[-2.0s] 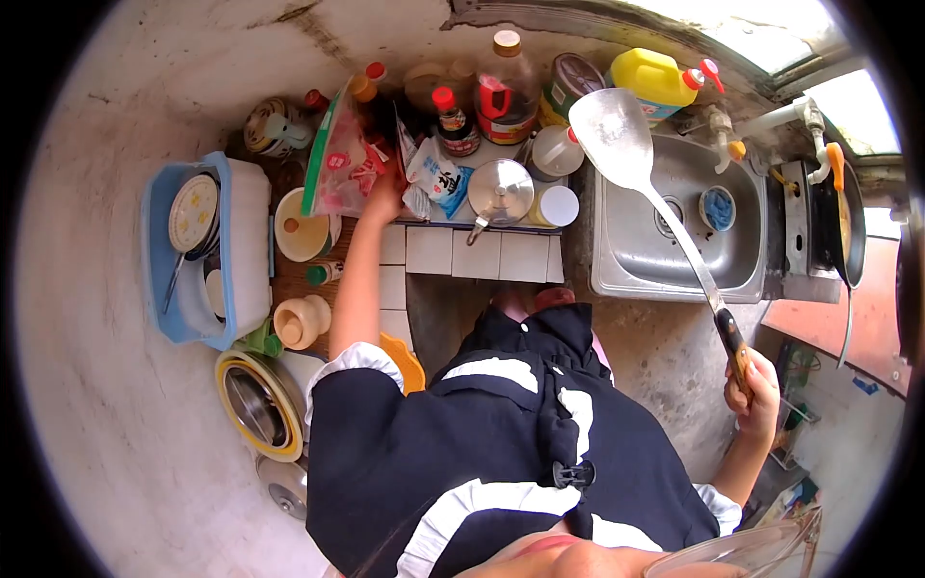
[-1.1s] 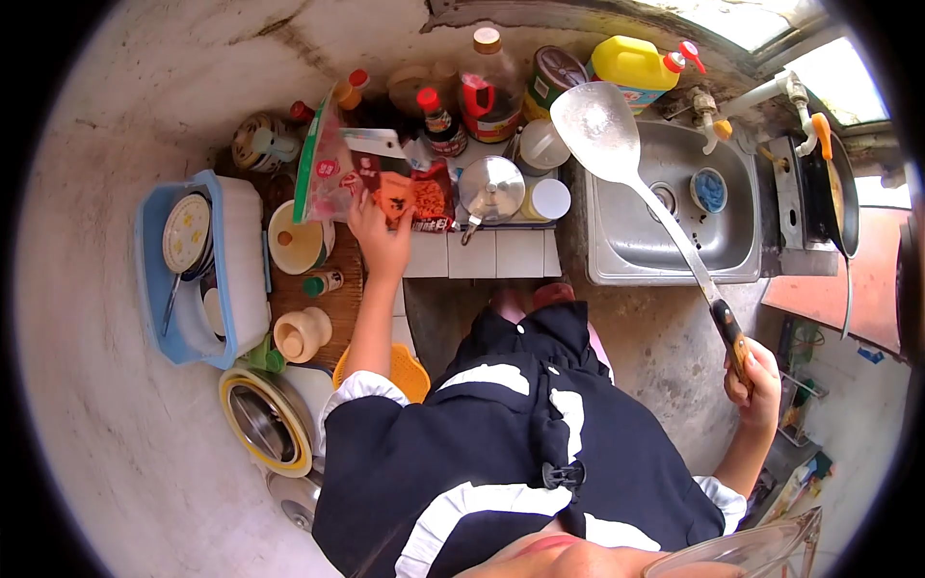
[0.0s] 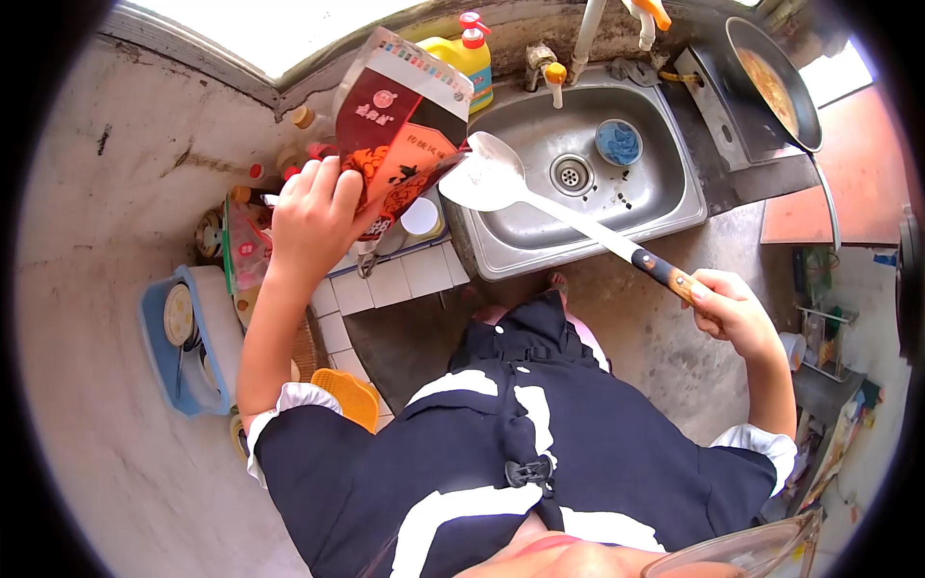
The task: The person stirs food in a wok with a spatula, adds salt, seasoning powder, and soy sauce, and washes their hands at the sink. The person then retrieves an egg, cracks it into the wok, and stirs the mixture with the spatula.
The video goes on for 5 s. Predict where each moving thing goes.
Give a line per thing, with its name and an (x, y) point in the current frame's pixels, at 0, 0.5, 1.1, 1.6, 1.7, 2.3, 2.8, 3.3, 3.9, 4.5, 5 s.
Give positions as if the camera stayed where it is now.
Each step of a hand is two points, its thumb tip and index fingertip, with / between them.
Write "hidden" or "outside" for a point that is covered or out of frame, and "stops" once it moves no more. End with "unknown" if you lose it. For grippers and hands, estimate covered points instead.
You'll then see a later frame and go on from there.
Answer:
red and orange seasoning packets: (402, 137) (427, 124) (429, 123) (445, 120) (454, 133) (464, 125) (468, 123) (472, 116) (467, 113) (441, 121) (436, 121)
left hand: (372, 196)/(345, 183) (384, 189)/(362, 169) (374, 176)/(364, 175) (377, 159)/(372, 160) (386, 164)/(384, 164) (388, 155)/(394, 154) (390, 149)/(394, 153) (388, 142)/(392, 147) (386, 138)/(392, 141) (368, 159)/(371, 158) (357, 159)/(359, 163)

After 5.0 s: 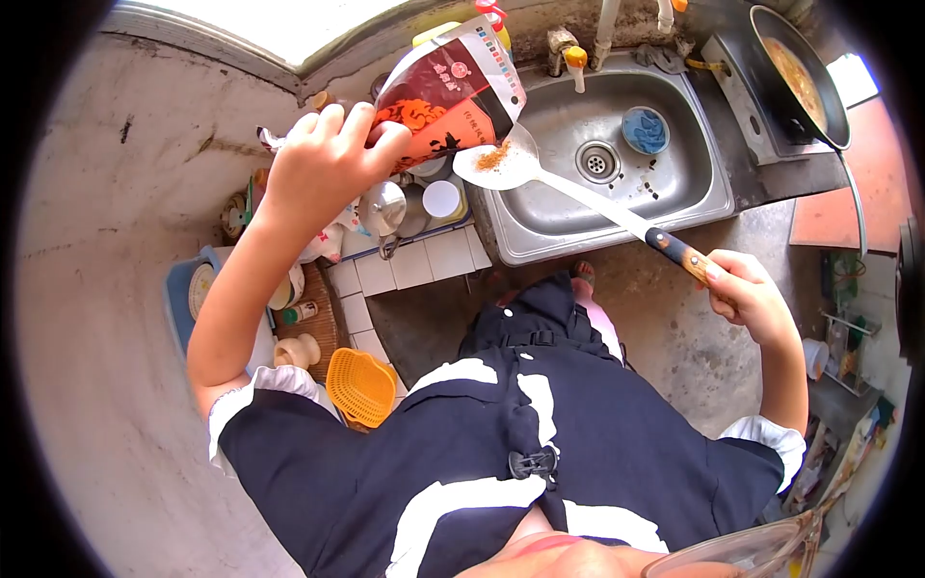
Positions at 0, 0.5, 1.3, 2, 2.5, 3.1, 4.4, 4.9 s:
metal spatula with wooden handle: (590, 198) (641, 202) (852, 155) (840, 130) (841, 128) (841, 121) (853, 122) (846, 135)
red and orange seasoning packets: (448, 98) (382, 102) (636, 191) (644, 167) (655, 169) (650, 170) (642, 169) (633, 165)
left hand: (371, 135)/(371, 139) (374, 142)/(341, 142) (631, 208)/(617, 192) (642, 188)/(622, 167) (653, 190)/(634, 163) (647, 192)/(630, 170) (648, 197)/(619, 166) (640, 194)/(609, 164)
right hand: (707, 267)/(705, 287) (761, 303)/(748, 322) (880, 217)/(875, 230) (867, 165)/(862, 178) (872, 178)/(868, 188) (869, 160)/(867, 173) unknown

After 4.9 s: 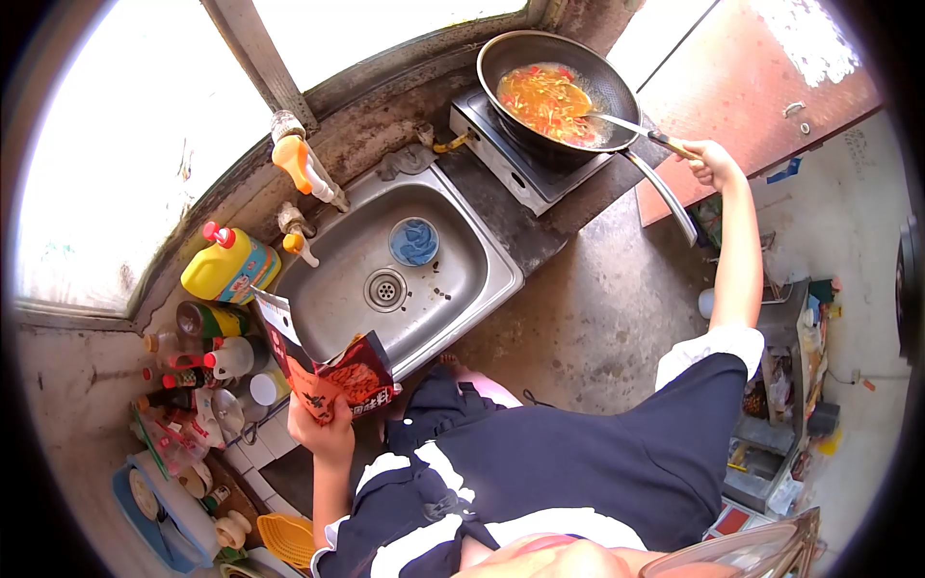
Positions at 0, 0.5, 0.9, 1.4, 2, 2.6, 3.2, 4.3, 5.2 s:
metal spatula with wooden handle: (629, 126) (633, 107) (644, 132) (604, 97) (624, 123) (656, 151) (642, 129) (622, 111) (615, 138)
red and orange seasoning packets: (328, 368) (328, 368) (316, 366) (310, 375) (287, 397) (238, 450) (186, 497) (204, 440) (192, 455)
left hand: (340, 393)/(307, 381) (339, 392)/(308, 378) (329, 390)/(302, 380) (318, 393)/(300, 396) (296, 415)/(280, 416) (264, 466)/(251, 474) (197, 495)/(196, 509) (226, 433)/(219, 441) (153, 346)/(143, 333)
right hand: (683, 142)/(681, 159) (709, 138)/(704, 154) (706, 145)/(705, 163) (679, 120)/(674, 135) (693, 151)/(694, 161) (674, 175)/(682, 163) (680, 182)/(669, 182) (668, 175)/(652, 173) (662, 211)/(643, 203)

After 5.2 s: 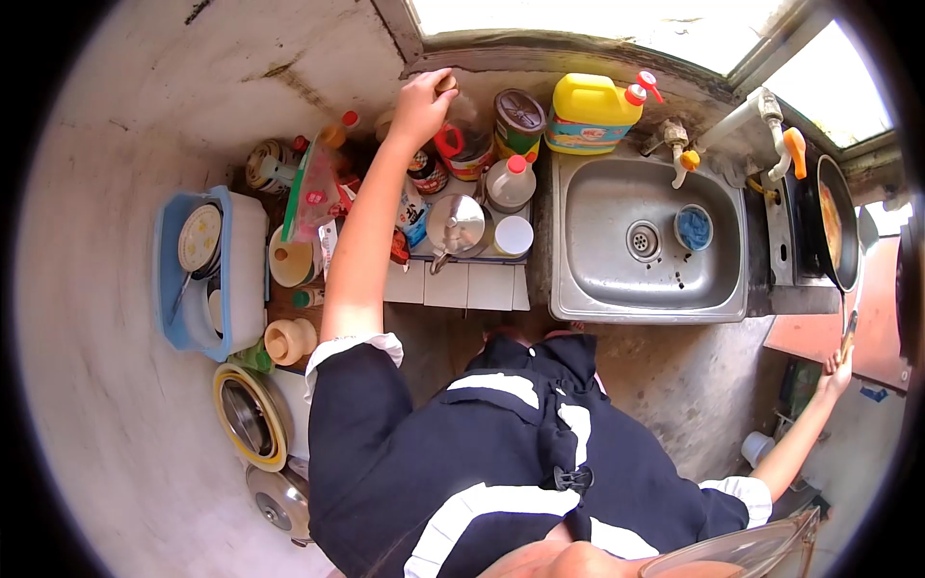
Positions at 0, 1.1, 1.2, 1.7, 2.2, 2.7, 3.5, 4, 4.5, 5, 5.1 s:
metal spatula with wooden handle: (858, 289) (864, 292) (865, 292) (865, 288) (864, 287) (865, 306) (842, 279) (835, 276) (835, 265) stops
large soy sauce bottle with red handle: (462, 133) (462, 133) (462, 133) (462, 133) (464, 129) (472, 113) (617, 197) (756, 362) (820, 388) (838, 408) (840, 414)
orange bottle cap: (445, 82) (445, 82) (445, 82) (445, 82) (446, 90) (451, 52) (528, 43) (760, 341) (825, 378) (856, 409) (858, 419)
left hand: (456, 91)/(450, 71) (457, 86)/(446, 79) (459, 85)/(450, 79) (463, 85)/(443, 79) (474, 127)/(443, 127) (471, 96)/(444, 96) (614, 219)/(514, 155) (754, 386)/(747, 346) (815, 412)/(818, 380) (834, 432)/(836, 404) (839, 437)/(838, 405)
right hand: (851, 347)/(845, 335) (855, 354)/(849, 343) (856, 353)/(849, 347) (857, 351)/(849, 351) (854, 351)/(848, 339) (855, 364)/(849, 351) (853, 332)/(844, 327) (855, 325)/(844, 329) (863, 374)/(860, 360) (856, 414)/(862, 407) (857, 427)/(864, 416)

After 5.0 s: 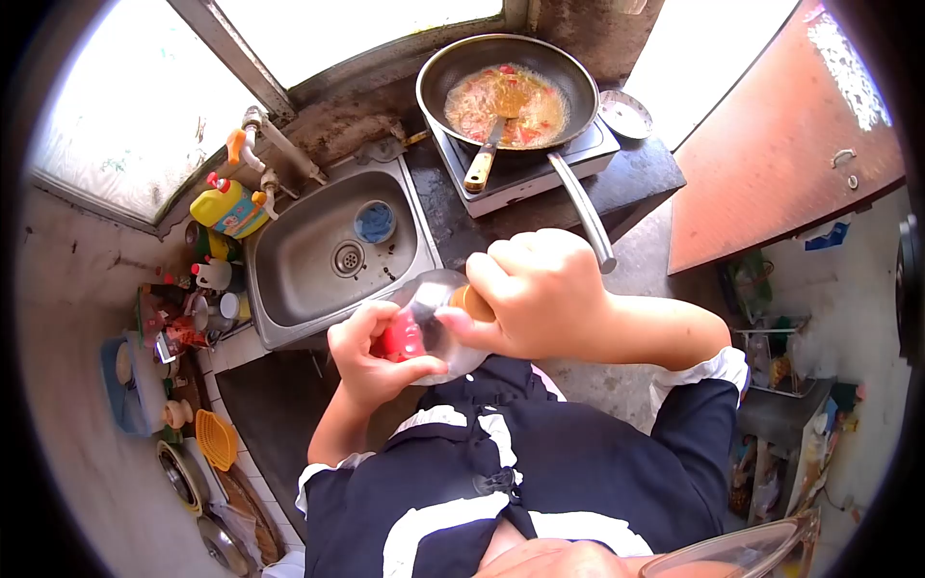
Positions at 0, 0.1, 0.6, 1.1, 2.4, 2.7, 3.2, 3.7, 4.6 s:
metal spatula with wooden handle: (496, 133) (496, 133) (496, 133) (496, 133) (532, 135) (572, 122) (562, 137) (564, 125) (572, 120)
large soy sauce bottle with red handle: (434, 324) (433, 332) (388, 276) (394, 200) (367, 108) (387, 91) (400, 83) (407, 78) (413, 60)
orange bottle cap: (471, 303) (468, 323) (613, 154) (624, 173) (606, 175) stops
left hand: (448, 370)/(401, 321) (438, 377)/(401, 320) (370, 302)/(354, 266) (321, 190)/(307, 188) (356, 98)/(338, 97) (383, 75)/(367, 78) (415, 56)/(397, 62) (440, 52)/(422, 53) (466, 45)/(449, 43)
right hand: (455, 315)/(502, 289) (445, 343)/(496, 306) (608, 184)/(629, 135) (620, 181)/(630, 159) (548, 177)/(550, 174) (631, 154)/(633, 154) (640, 132)/(645, 159) (642, 117)/(647, 143) (650, 116)/(653, 141)

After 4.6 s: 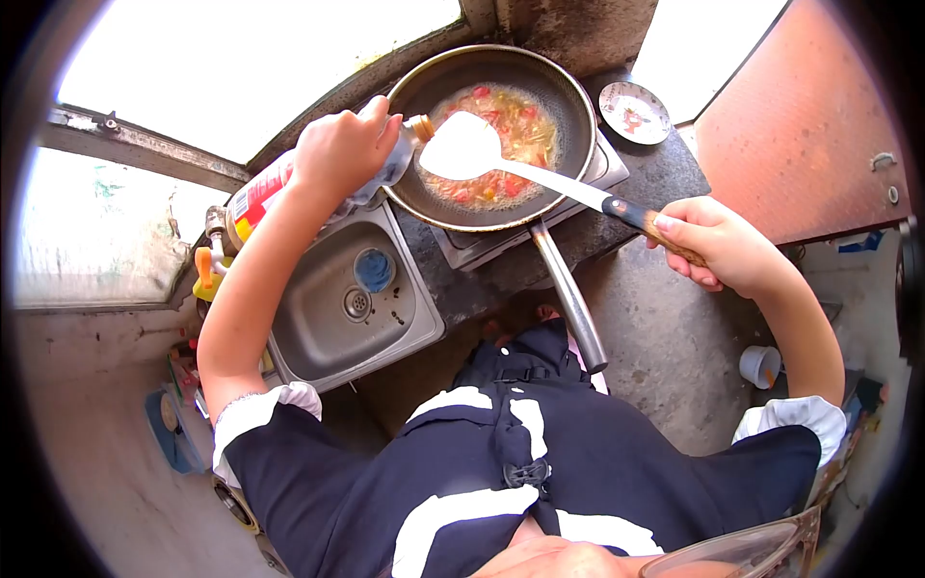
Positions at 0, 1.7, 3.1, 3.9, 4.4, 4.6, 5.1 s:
metal spatula with wooden handle: (558, 184) (563, 185) (587, 147) (586, 116) (558, 132) (596, 112) (569, 147)
large soy sauce bottle with red handle: (325, 179) (324, 178) (322, 296) (333, 314) (336, 321) (337, 322) (331, 328)
left hand: (394, 119)/(374, 119) (406, 122)/(384, 121) (277, 271)/(287, 282) (288, 297)/(298, 304) (292, 315)/(306, 317) (294, 317)/(307, 318) (292, 324)/(303, 325)
right hand: (656, 218)/(657, 252) (663, 221)/(662, 255) (666, 185)/(667, 211) (646, 152)/(661, 171) (635, 146)/(654, 166) (664, 136)/(694, 156) (627, 148)/(650, 169)

